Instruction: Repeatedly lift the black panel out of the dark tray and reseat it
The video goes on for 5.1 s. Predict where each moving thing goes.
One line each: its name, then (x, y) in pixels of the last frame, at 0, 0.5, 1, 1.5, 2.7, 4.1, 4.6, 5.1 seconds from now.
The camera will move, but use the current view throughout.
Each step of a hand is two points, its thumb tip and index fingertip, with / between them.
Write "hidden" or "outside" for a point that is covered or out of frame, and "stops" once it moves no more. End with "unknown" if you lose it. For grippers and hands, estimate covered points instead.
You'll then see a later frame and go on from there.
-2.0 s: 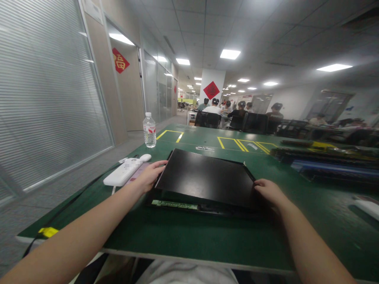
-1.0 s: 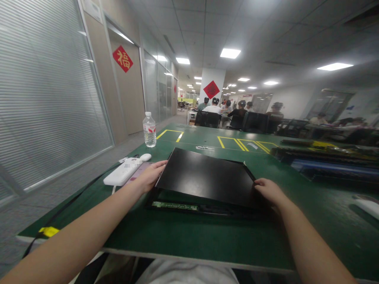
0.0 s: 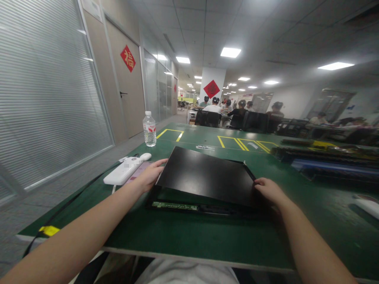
thin black panel: (208, 175) (208, 175) (208, 175) (208, 175) (210, 172) (225, 168) (262, 162) (274, 169)
left hand: (172, 169)/(171, 159) (171, 169)/(172, 160) (172, 170)/(173, 161) (172, 169)/(172, 161) (175, 168)/(175, 156) (173, 164)/(174, 160) (176, 183)/(179, 174) (175, 185)/(178, 179)

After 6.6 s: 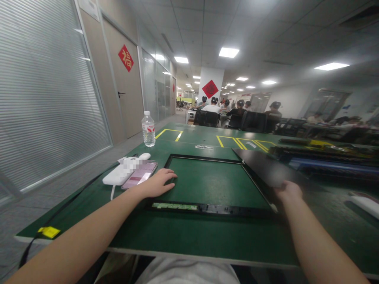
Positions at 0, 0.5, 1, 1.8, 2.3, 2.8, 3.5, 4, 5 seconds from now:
thin black panel: (266, 168) (266, 168) (266, 168) (260, 162) (239, 159) (222, 166) (200, 165) (203, 166) (207, 174)
left hand: (175, 185)/(178, 179) (175, 185)/(178, 179) (175, 185)/(178, 179) (176, 182)/(179, 175) (173, 166)/(171, 157) (167, 162)/(170, 159) (159, 157)/(164, 149) (163, 160)/(166, 153) (170, 168)/(169, 161)

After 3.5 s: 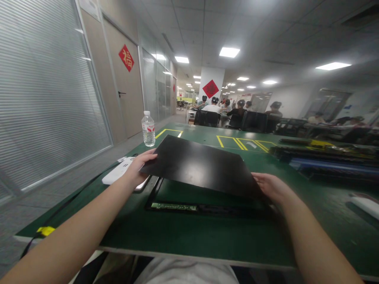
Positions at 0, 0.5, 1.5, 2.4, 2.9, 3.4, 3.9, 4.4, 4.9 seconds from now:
thin black panel: (200, 165) (203, 166) (206, 174) (208, 175) stops
left hand: (159, 157)/(164, 149) (163, 160)/(166, 153) (169, 168)/(168, 161) (171, 172)/(171, 166) (171, 174)/(171, 170) stops
right hand: (254, 178)/(248, 174) (259, 176)/(256, 171) (260, 177)/(258, 175) (260, 181)/(258, 179) (260, 181)/(257, 179) stops

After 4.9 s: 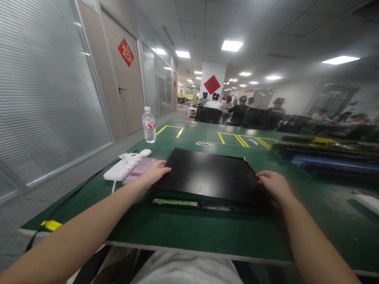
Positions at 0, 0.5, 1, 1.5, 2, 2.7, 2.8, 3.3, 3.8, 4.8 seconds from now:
left hand: (174, 170)/(173, 166) (172, 167)/(174, 164) (172, 164)/(173, 160) (171, 170)/(171, 170) (170, 173)/(167, 175) (169, 172)/(168, 173) (169, 172)/(168, 173) (173, 178)/(174, 169) (172, 194)/(181, 177) (170, 199)/(184, 184)
right hand: (262, 179)/(256, 178) (263, 179)/(256, 178) (263, 180)/(257, 178) (263, 179)/(257, 178) (262, 179)/(256, 177) (263, 180)/(256, 176) (262, 180)/(256, 176) (262, 179)/(256, 177) (251, 182)/(244, 177) (250, 181)/(244, 178)

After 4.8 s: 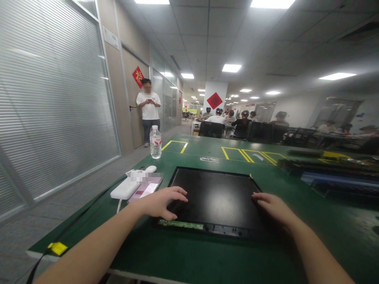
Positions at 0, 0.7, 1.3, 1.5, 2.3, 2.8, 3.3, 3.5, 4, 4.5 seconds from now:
thin black panel: (213, 196) (213, 196) (214, 196) (214, 196) (213, 196) (214, 192) stops
dark tray frame with green strip: (211, 229) (211, 229) (211, 229) (211, 229) (211, 229) (214, 223) (213, 220) (213, 220) (212, 226) (212, 226)
left hand: (174, 221)/(188, 204) (171, 193)/(179, 189) (166, 193)/(178, 191) (166, 194)/(178, 192) (168, 195)/(178, 186) (171, 189)/(175, 174) (172, 181)/(170, 170) (175, 180)/(172, 170) (174, 187)/(179, 178) (177, 187)/(177, 183)
right hand: (258, 201)/(251, 198) (267, 202)/(261, 198) (270, 206)/(260, 198) (270, 206)/(260, 198) (271, 205)/(261, 197) (266, 203)/(262, 198) stops

